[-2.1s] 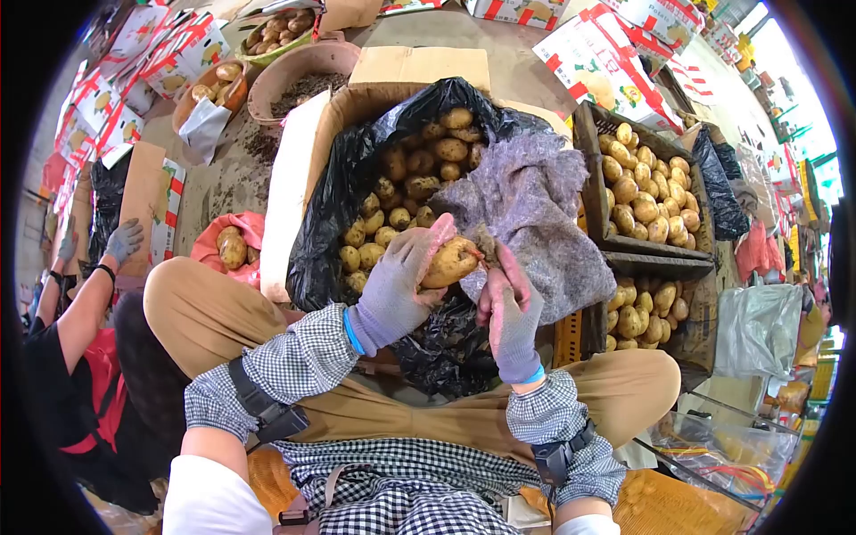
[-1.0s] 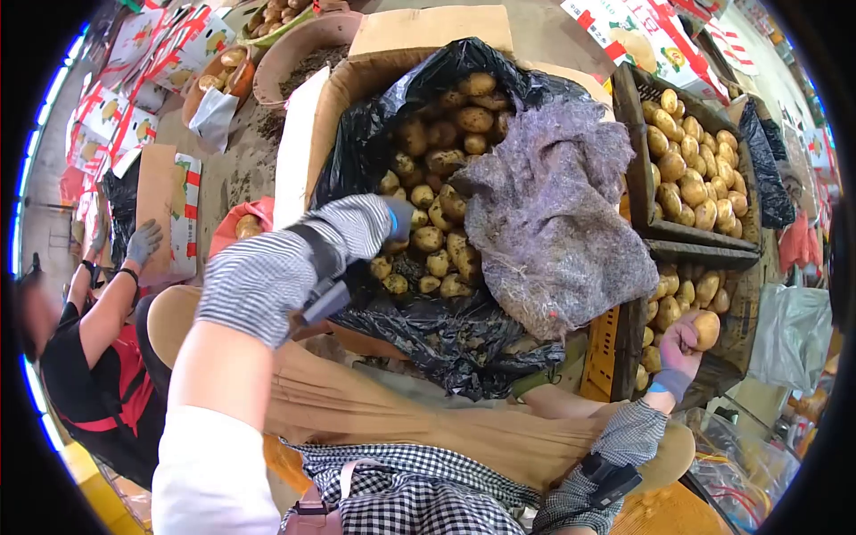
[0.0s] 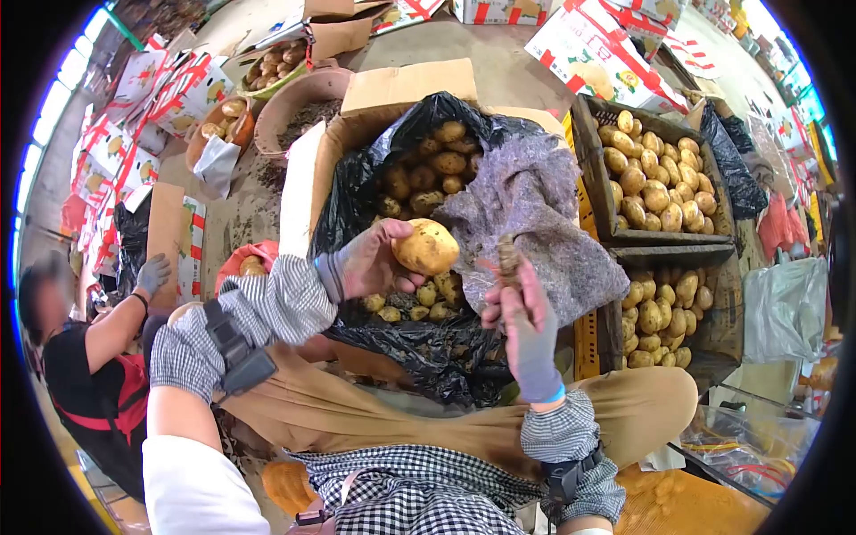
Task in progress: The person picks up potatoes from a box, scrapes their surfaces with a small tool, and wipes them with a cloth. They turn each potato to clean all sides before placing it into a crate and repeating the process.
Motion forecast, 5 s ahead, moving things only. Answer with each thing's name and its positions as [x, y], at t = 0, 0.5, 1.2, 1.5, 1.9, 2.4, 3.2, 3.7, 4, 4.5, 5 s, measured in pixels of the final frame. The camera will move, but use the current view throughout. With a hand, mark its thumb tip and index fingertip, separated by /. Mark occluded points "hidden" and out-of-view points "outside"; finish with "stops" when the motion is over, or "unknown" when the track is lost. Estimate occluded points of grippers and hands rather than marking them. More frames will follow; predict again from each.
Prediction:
small muddy scraper tool: [507, 259] [494, 263] [475, 265] [467, 275] [466, 282] [504, 260] [595, 261] [647, 262] [660, 270] [650, 287] [641, 301]
gray-purple cloth: [532, 221] [532, 221] [532, 221] [532, 221] [532, 221] [532, 221] [532, 221] [532, 221] [532, 221] [532, 221] [568, 185]
large round yellow potato: [425, 247] [431, 272] [438, 288] [436, 290] [441, 305] [439, 280] [640, 282] [627, 283] [630, 286] [622, 285] hidden
left hand: [410, 232]/[433, 239] [411, 281]/[437, 257] [436, 317]/[440, 262] [429, 318]/[442, 260] [430, 323]/[451, 264] [405, 249]/[454, 279] [461, 289]/[451, 271] [449, 294]/[438, 273] [451, 291]/[444, 274] [575, 300]/[592, 237] [541, 128]/[539, 127]
right hand: [511, 292]/[517, 256] [490, 302]/[499, 261] [478, 296]/[487, 262] [476, 297]/[482, 269] [465, 298]/[471, 277] [509, 273]/[495, 257] [670, 300]/[649, 276] [654, 302]/[640, 277] [645, 303]/[650, 277] [648, 300]/[629, 278] [660, 305]/[647, 284]

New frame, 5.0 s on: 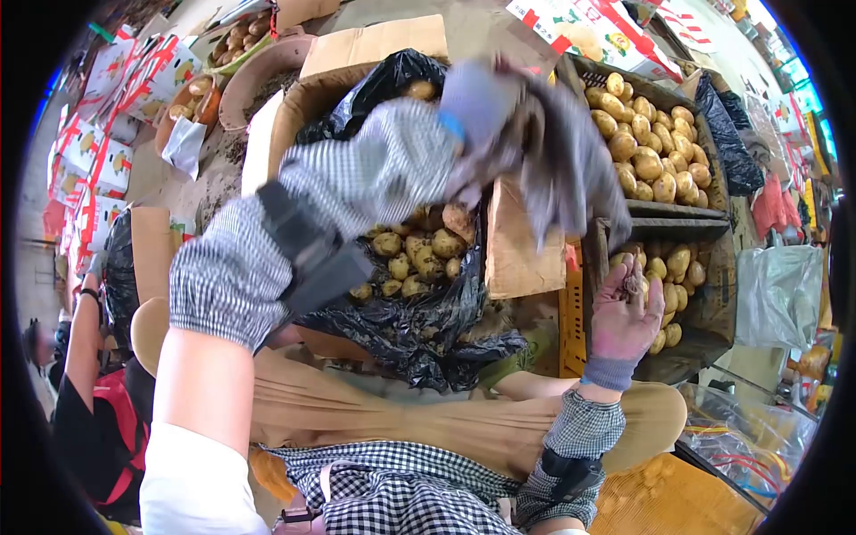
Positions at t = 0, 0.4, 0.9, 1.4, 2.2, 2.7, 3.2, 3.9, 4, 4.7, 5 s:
small muddy scraper tool: [634, 281] [625, 274] [620, 247] [459, 232] [424, 228] [423, 227] [435, 228] [444, 234] [488, 240] [652, 271] [564, 212]
gray-purple cloth: [551, 147] [503, 65] [485, 69] stops
smooth oval yellow potato: hidden hidden hidden [402, 248] [378, 246] [379, 245] [386, 259] [392, 269] [417, 275] hidden hidden
left hand: [518, 81]/[515, 80] [465, 85]/[464, 69] [419, 278]/[432, 272] [403, 284]/[412, 231] [389, 279]/[375, 221] [352, 225]/[395, 239] [384, 293]/[381, 231] [393, 301]/[384, 256] [404, 311]/[396, 252] [386, 260]/[385, 237] [394, 243]/[408, 212]
right hand: [655, 287]/[640, 261] [644, 281]/[626, 255] [605, 269]/[636, 240] [474, 270]/[478, 233] [431, 267]/[435, 229] [435, 263]/[440, 223] [444, 262]/[459, 220] [459, 258]/[467, 223] [459, 258]/[442, 231] [651, 285]/[660, 262] [581, 246]/[573, 231]

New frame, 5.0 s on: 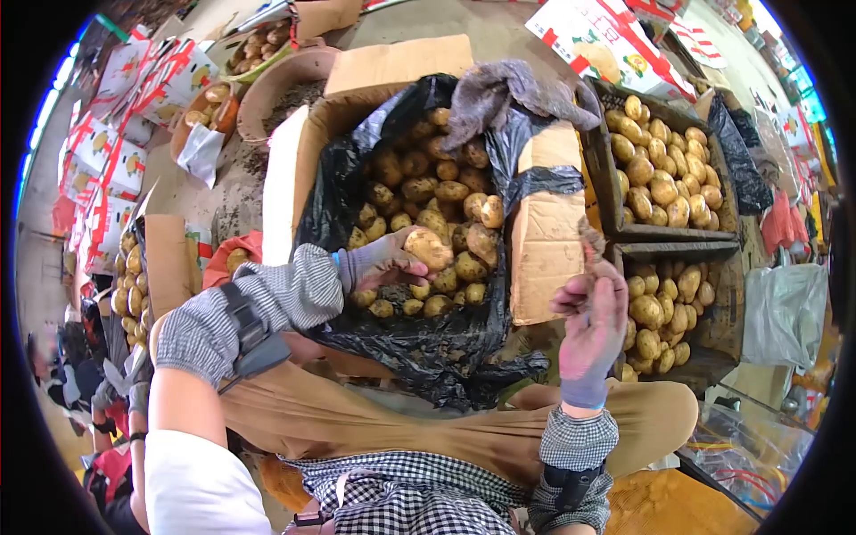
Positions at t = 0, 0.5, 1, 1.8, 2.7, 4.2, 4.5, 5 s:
small muddy scraper tool: [591, 249] [446, 264] [414, 287] [444, 267] [431, 265] [411, 298] [476, 257] [596, 247]
muddy oval potato: [428, 249] [414, 290] [424, 269] [413, 279] [416, 284] [412, 277] [417, 269] [619, 268]
left hand: [424, 269]/[437, 238] [429, 325]/[424, 256] [433, 302]/[427, 240] [400, 265]/[420, 259] [394, 264]/[424, 283] [390, 249]/[432, 279] [404, 255]/[428, 256] [485, 252]/[511, 225]
right hand: [606, 282]/[599, 266] [466, 306]/[463, 259] [437, 316]/[430, 279] [457, 299]/[455, 263] [449, 294]/[444, 259] [435, 309]/[426, 275] [489, 280]/[492, 242] [645, 278]/[618, 252]

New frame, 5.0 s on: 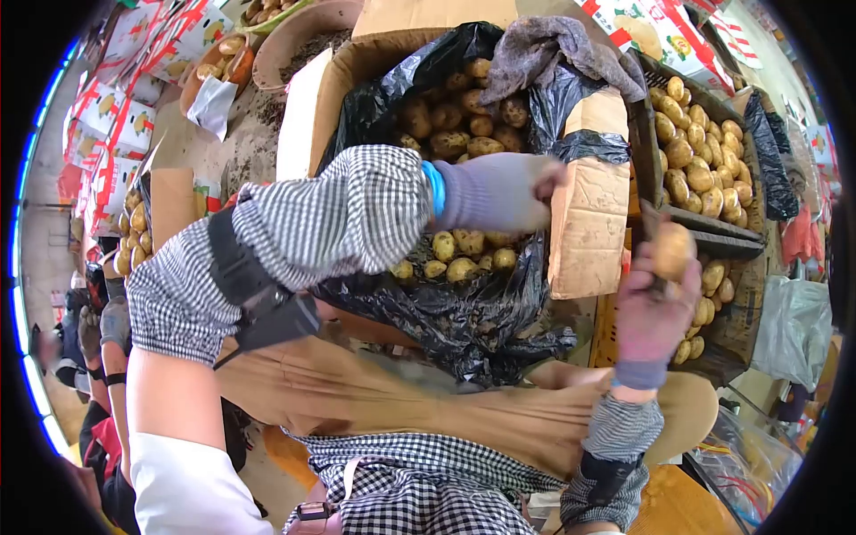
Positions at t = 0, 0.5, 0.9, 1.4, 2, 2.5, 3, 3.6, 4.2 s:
small muddy scraper tool: [650, 225] [701, 295] [693, 257] [521, 224] [499, 228] [518, 219] [534, 212] [540, 220] [527, 232]
speckled yellow potato: hidden hidden [414, 238] [461, 269] [460, 249] [471, 238] [459, 252] [458, 256] [465, 259]
left hand: [536, 215]/[564, 188] [390, 258]/[398, 243] [407, 258]/[424, 232] [452, 293]/[476, 221] [470, 286]/[457, 212] [475, 279]/[468, 208] [470, 286]/[465, 218] [472, 288]/[462, 228] [466, 280]/[474, 227]
right hand: [696, 266]/[672, 234] [714, 312]/[708, 288] [697, 289]/[692, 269] [538, 275]/[538, 226] [503, 271]/[505, 232] [528, 249]/[527, 216] [532, 249]/[554, 211] [548, 250]/[558, 210] [525, 274]/[546, 218]

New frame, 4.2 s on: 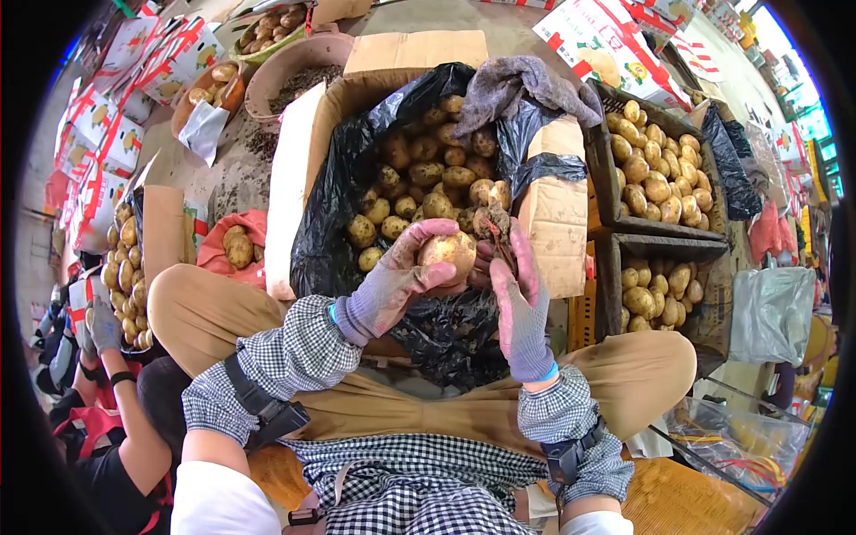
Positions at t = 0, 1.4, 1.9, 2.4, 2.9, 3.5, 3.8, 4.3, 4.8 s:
small muddy scraper tool: [496, 233] [643, 257] [493, 234] [501, 209] [491, 216] [517, 209] [495, 214] [517, 212] [516, 220]
large oval yellow potato: hidden hidden [442, 238] [447, 237] [443, 242] [440, 240] [456, 257] [470, 264] [499, 261]
left hand: [448, 270]/[452, 230] [450, 263]/[448, 262] [421, 218]/[444, 230] [436, 266]/[438, 222] [459, 284]/[437, 204] [447, 289]/[431, 209] [443, 290]/[447, 236] [451, 291]/[454, 224] [481, 260]/[486, 211]
right hand: [497, 265]/[512, 222] [645, 283]/[643, 265] [498, 271]/[508, 235] [506, 242]/[511, 214] [501, 253]/[503, 217] [514, 247]/[524, 212] [506, 249]/[501, 219] [501, 274]/[529, 210] [559, 247]/[533, 225]

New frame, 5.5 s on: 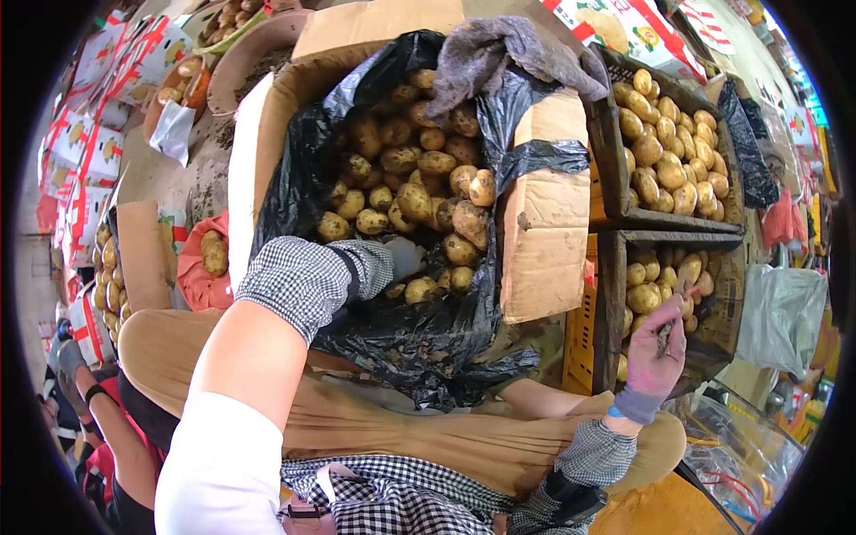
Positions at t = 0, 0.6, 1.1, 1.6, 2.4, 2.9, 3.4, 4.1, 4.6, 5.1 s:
small muddy scraper tool: [673, 314] [504, 260] [551, 248] [617, 239] [604, 243] [569, 248] [407, 281] [399, 272] hidden hidden
small oval yellow potato: hidden [423, 291] [554, 303] [621, 302] [608, 309] [556, 329] [432, 380] [440, 355] [442, 334] hidden
small round yellow potato: hidden hidden hidden hidden hidden [353, 226] [380, 354] [386, 340] [405, 305] hidden
small spotted yellow potato: hidden hidden hidden hidden hidden [393, 209] [423, 321] [428, 300] [451, 273] hidden
left hand: [405, 276]/[414, 264] [408, 327]/[428, 258] [375, 254]/[378, 230] [342, 281]/[354, 270] [383, 215]/[391, 186] [386, 194]/[398, 197] [400, 316]/[425, 294] [403, 305]/[412, 289] [436, 361]/[415, 273] [326, 224]/[288, 140]
right hand: [679, 324]/[684, 300] [515, 305]/[513, 272] [574, 332]/[550, 284] [651, 321]/[625, 263] [643, 304]/[617, 266] [593, 301]/[563, 269] [417, 342]/[425, 295] [457, 294]/[421, 284] [494, 277]/[441, 253] unknown

